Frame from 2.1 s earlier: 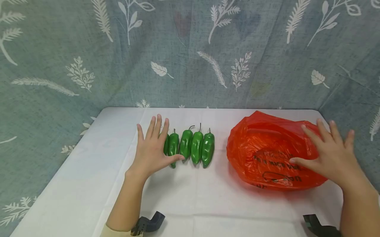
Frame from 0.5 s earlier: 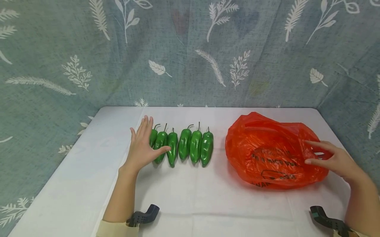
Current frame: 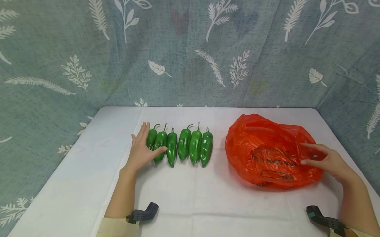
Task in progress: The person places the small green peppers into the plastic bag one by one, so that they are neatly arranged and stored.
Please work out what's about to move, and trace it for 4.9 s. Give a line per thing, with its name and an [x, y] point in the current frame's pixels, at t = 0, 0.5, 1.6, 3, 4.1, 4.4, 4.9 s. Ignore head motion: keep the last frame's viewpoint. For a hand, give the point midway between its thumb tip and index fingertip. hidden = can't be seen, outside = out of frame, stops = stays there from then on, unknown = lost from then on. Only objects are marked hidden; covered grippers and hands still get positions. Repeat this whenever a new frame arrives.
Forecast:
small green pepper: [150, 142] [150, 142] [147, 140] [148, 130] [178, 113] [193, 107] [217, 104]
left hand: [151, 135] [143, 134] [142, 138] [142, 130] [172, 112] [186, 107] [210, 104]

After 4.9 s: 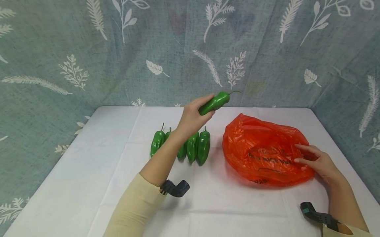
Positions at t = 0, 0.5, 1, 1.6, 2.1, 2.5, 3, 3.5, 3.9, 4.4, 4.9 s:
small green pepper: [214, 103] [246, 106] [274, 122] [265, 136] [260, 140] [259, 141] stops
left hand: [207, 104] [238, 107] [264, 123] [257, 135] [252, 138] [251, 138] [254, 139] [260, 134] [258, 126] [247, 118] [230, 116]

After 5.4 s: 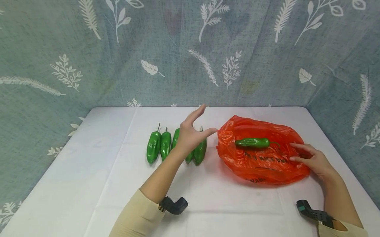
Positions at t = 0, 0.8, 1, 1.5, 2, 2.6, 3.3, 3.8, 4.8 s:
small green pepper: [154, 147] [154, 147] [154, 147] [154, 147] [154, 147] [152, 143] [150, 141] [151, 137] [166, 127]
left hand: [204, 117] [173, 127] [166, 130] [155, 132] [149, 136] [146, 140] [144, 139] [145, 135] [160, 124]

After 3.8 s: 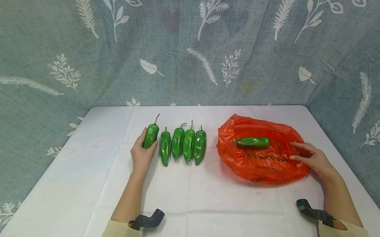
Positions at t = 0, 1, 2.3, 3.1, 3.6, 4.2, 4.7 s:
small green pepper: [150, 137] [164, 126] [200, 110] [233, 107] [255, 117] [267, 133] [260, 141]
left hand: [145, 134] [159, 123] [195, 108] [227, 105] [248, 116] [259, 133] [251, 141]

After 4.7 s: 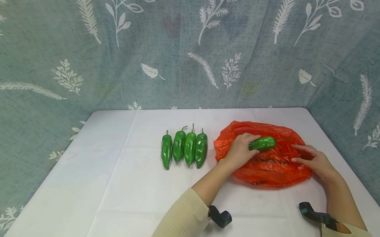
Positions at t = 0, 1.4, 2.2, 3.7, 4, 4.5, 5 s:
small green pepper: [261, 144] [259, 153] [260, 153] [256, 154] stops
left hand: [252, 143] [251, 150] [258, 147] [259, 146] [251, 149] [228, 146] [207, 148]

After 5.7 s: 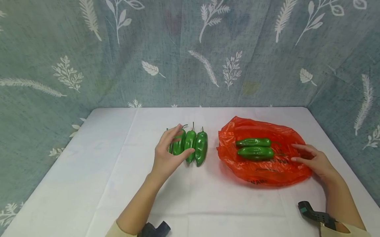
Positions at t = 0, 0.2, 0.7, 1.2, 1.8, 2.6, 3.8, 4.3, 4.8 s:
small green pepper: [166, 148] [166, 148] [166, 148] [166, 148] [166, 148] [164, 144] [162, 141] [164, 137] [166, 134]
left hand: [180, 138] [175, 136] [166, 132] [162, 132] [161, 137] [157, 139] [157, 139] [160, 135] [162, 132]

